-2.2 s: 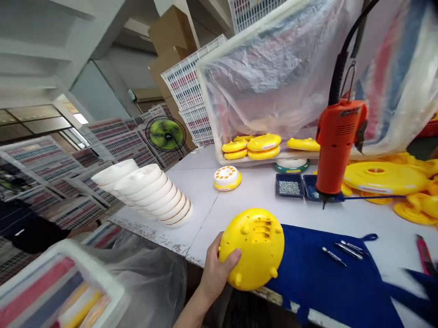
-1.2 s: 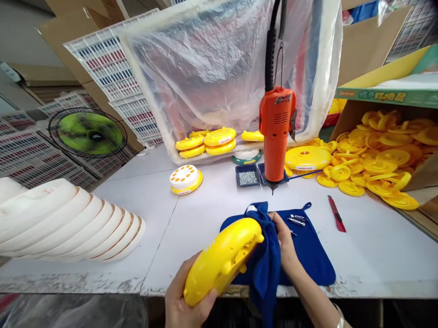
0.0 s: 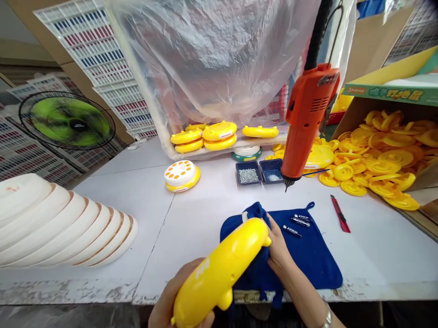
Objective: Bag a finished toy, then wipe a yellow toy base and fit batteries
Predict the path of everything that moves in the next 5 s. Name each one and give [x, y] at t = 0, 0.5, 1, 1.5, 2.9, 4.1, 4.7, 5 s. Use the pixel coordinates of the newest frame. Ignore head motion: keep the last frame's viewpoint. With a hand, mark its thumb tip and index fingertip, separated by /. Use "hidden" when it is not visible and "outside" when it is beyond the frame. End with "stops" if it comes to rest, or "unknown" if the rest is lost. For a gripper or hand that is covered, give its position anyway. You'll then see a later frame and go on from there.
round yellow toy base: [220, 273] [218, 257] [226, 259] [219, 264] [224, 255] [218, 259] [217, 256] [212, 256]
blue wiping cloth: [259, 251] [261, 250] [267, 237] [262, 239] [259, 270] [265, 257] [270, 259] [272, 260]
left hand: [209, 291]/[197, 266] [220, 273]/[206, 255] [215, 274]/[204, 258] [213, 277]/[207, 253] [225, 285]/[232, 269] [210, 287]/[189, 261] [202, 276]/[201, 262] [196, 280]/[195, 261]
right hand: [259, 214]/[258, 214] [263, 233]/[257, 219] [265, 214]/[260, 212] [259, 235]/[255, 219] [266, 272]/[248, 253] [260, 241]/[254, 240] [265, 243]/[260, 240] [267, 243]/[265, 246]

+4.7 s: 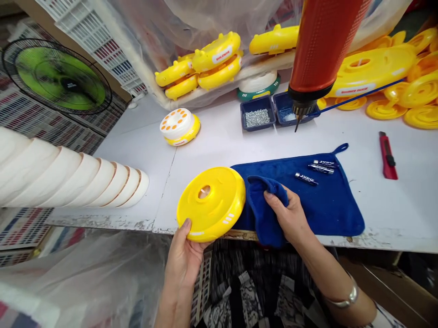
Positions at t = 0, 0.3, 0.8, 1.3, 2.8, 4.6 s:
round yellow toy base: [211, 203] [207, 203] [207, 201] [195, 201] [190, 199] hidden
blue wiping cloth: [266, 208] [269, 208] [242, 241] [249, 221] [224, 215] [265, 208]
left hand: [194, 220]/[195, 208] [189, 222]/[190, 208] [190, 222]/[189, 206] [189, 221]/[178, 204] [178, 223]/[171, 206] unknown
right hand: [263, 192]/[257, 189] [265, 192]/[262, 195] [249, 224]/[236, 207] [255, 217]/[239, 203] [228, 215]/[217, 210] [261, 198]/[255, 187]

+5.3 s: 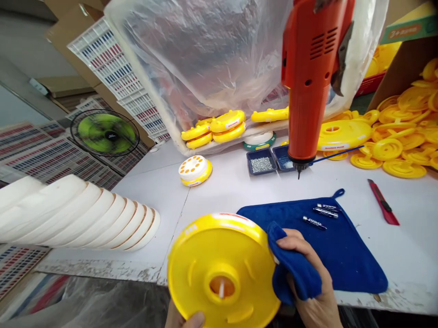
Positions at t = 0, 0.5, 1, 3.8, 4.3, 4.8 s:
round yellow toy base: hidden [241, 275] [239, 269] hidden hidden [221, 259]
blue wiping cloth: [293, 267] [284, 253] [267, 240] [255, 234] [256, 241] [274, 238]
right hand: [286, 263]/[279, 251] [274, 247]/[269, 237] [262, 242]/[249, 235] [261, 248]/[247, 235] [264, 237]/[253, 227] [262, 222]/[261, 212]

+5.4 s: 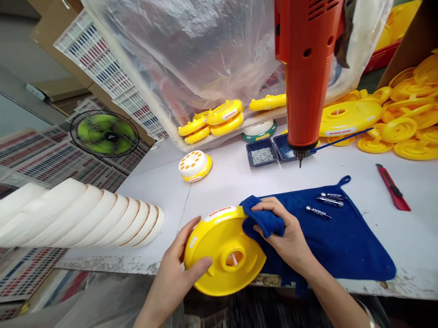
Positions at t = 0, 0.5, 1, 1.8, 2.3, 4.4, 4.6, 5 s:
round yellow toy base: [224, 251] [225, 235] [239, 253] [233, 248] [218, 247] [234, 242] [237, 240] [241, 245]
blue wiping cloth: [265, 226] [266, 250] [261, 241] [305, 234] [247, 236] outside outside outside
left hand: [210, 253]/[200, 225] [225, 246]/[217, 231] [239, 259]/[235, 240] [225, 260]/[210, 250] [218, 257]/[200, 250] [224, 251]/[207, 239] [229, 253]/[213, 240] [224, 252]/[208, 235]
right hand: [256, 226]/[252, 215] [260, 243]/[254, 228] [265, 245]/[247, 240] [307, 208]/[304, 208] [249, 227]/[242, 217] outside [389, 220]/[380, 195] [296, 234]/[283, 213]

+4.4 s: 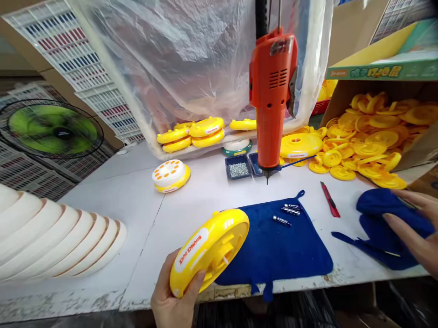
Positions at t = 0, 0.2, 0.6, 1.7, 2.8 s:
round yellow toy base: [209, 255] [213, 253] [217, 258] [242, 260] [241, 241]
left hand: [199, 265]/[181, 254] [204, 267]/[187, 255] [199, 266]/[183, 249] [213, 249]/[215, 236] [218, 234]/[221, 228]
right hand: [382, 213]/[388, 191] [328, 225]/[322, 206] [266, 241]/[255, 222] [270, 227]/[263, 217] [283, 149]/[283, 154]

